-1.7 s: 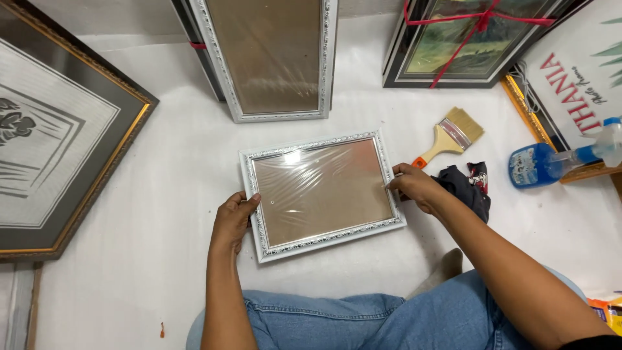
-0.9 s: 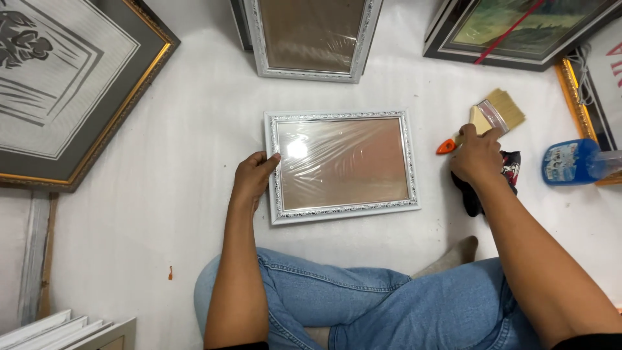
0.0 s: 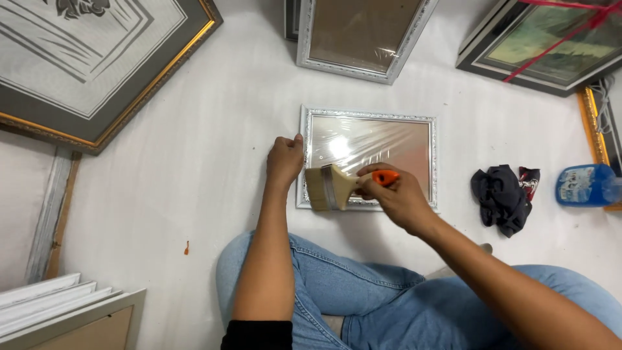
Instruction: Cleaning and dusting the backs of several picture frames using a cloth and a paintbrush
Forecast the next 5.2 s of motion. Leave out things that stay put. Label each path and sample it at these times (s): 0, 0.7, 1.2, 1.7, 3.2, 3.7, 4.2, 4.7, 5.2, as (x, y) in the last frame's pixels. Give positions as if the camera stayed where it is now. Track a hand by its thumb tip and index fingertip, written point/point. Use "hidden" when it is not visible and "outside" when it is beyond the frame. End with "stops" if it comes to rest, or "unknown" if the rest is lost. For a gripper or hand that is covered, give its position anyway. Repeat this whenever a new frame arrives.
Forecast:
white ornate picture frame with brown backing: (367, 158) (371, 161) (372, 164) (375, 158) (363, 146) (359, 149) (365, 150) stops
wooden paintbrush with orange tip: (345, 186) (357, 179) (351, 111) (521, 141) (502, 162) stops
dark cloth with red and white print: (503, 197) (503, 197) (503, 197) (503, 197) (433, 103) (274, 76) (356, 183) (445, 94) (438, 229)
left hand: (298, 137)/(296, 150) (305, 137)/(300, 150) (314, 143)/(303, 152) (324, 143)/(312, 147) (309, 124)/(308, 123) (285, 104)/(303, 117) (318, 121)/(310, 135) (310, 123)/(307, 135) (309, 119)/(307, 134)
right hand: (362, 182)/(358, 177) (376, 170)/(372, 163) (370, 108)/(364, 96) (555, 129)/(554, 134) (446, 105)/(447, 95) (299, 99)/(298, 84) (367, 213)/(357, 190) (445, 111)/(441, 96) (434, 223)/(435, 216)

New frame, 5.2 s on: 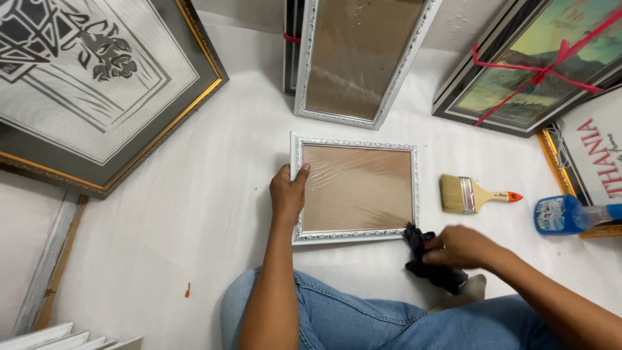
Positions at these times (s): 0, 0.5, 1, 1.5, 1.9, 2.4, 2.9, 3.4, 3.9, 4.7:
white ornate picture frame with brown backing: (356, 189) (382, 209) (413, 207) (371, 209) (367, 224) (387, 183) (375, 67) (364, 60) (361, 53) (365, 51)
left hand: (307, 167)/(305, 180) (321, 170)/(312, 184) (276, 151)/(275, 140) (326, 163)/(342, 183) (351, 180)/(365, 202) (291, 147)/(326, 152) (268, 155)/(281, 162) (273, 155)/(289, 159) (278, 155)/(293, 159) (285, 151)/(293, 160)
right hand: (427, 258)/(426, 252) (386, 175)/(392, 175) (457, 195)/(448, 186) (486, 162)/(428, 168) (441, 148)/(414, 109) (479, 104)/(467, 89) (390, 17)/(409, 20) (369, 2)/(388, 10) outside (360, 176)/(364, 138)

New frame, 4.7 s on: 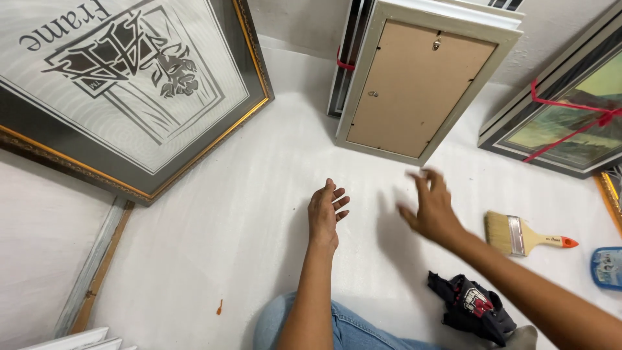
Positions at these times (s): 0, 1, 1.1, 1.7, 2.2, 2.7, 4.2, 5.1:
white ornate picture frame with brown backing: (416, 87) (409, 92) (412, 92) (502, 130) (553, 132) (542, 126) (544, 139) (544, 139)
picture frame with grey-edged brown backing: hidden hidden hidden hidden hidden hidden outside (389, 199)
left hand: (330, 179)/(335, 187) (352, 195)/(348, 199) (353, 195)/(349, 199) (354, 197)/(348, 203) (353, 197)/(346, 205) (357, 200)/(348, 205) outside (357, 194)/(347, 195)
right hand: (400, 209)/(408, 172) (430, 72)/(455, 19) (431, 64)/(458, 21) (586, 95)/(580, 79) outside (607, 87)/outside outside (478, 227)/(477, 221)

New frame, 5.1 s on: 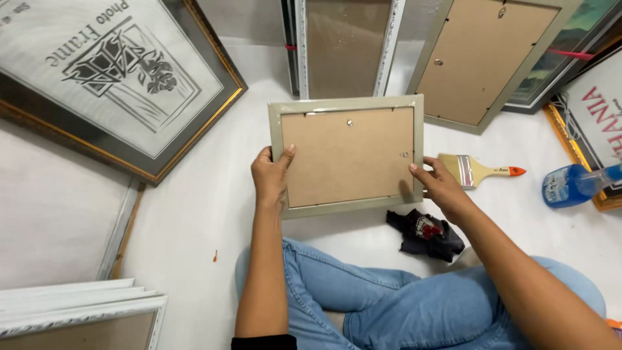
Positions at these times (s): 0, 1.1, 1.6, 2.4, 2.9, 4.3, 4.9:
wooden paintbrush with orange tip: (473, 171) (473, 171) (473, 171) (473, 171) (473, 171) (479, 164) (348, 178)
dark cloth with red and white print: (428, 234) (428, 234) (428, 234) (424, 233) (360, 180) (406, 227) (406, 227)
picture frame with grey-edged brown backing: (348, 156) (351, 175) stops
left hand: (295, 149)/(288, 151) (300, 175)/(292, 171) (306, 165)/(289, 164) (308, 175)/(291, 176) (308, 179)/(295, 176) (306, 180)/(294, 177) (298, 166)/(297, 177)
right hand: (413, 163)/(423, 160) (408, 190)/(419, 179) (404, 177)/(416, 160) (426, 249)/(435, 234) (367, 205)/(369, 181) (478, 159)/(479, 167) (344, 188)/(356, 192)

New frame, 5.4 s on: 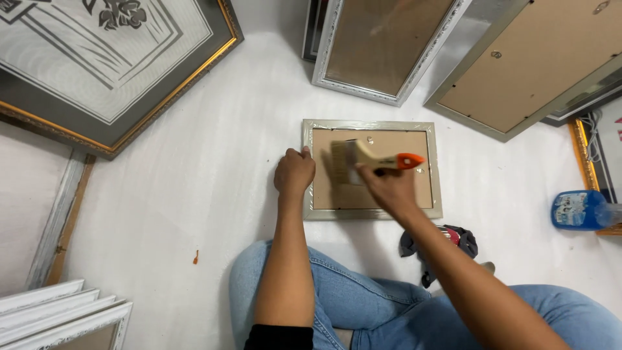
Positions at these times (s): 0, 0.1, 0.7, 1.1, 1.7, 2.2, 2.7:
wooden paintbrush with orange tip: (367, 161) (347, 161) (375, 115) (437, 130) (445, 201) (369, 210) (336, 115)
left hand: (307, 151)/(301, 161) (306, 152)/(302, 161) (314, 158)/(301, 162) (313, 158)/(302, 162) (313, 157)/(304, 162) (306, 146)/(296, 150) (305, 145)/(297, 149)
right hand: (363, 170)/(366, 175) (344, 169)/(348, 182) (369, 125)/(373, 135) (433, 141)/(434, 155) (452, 210)/(447, 197) (374, 231)/(375, 216) (343, 126)/(357, 139)

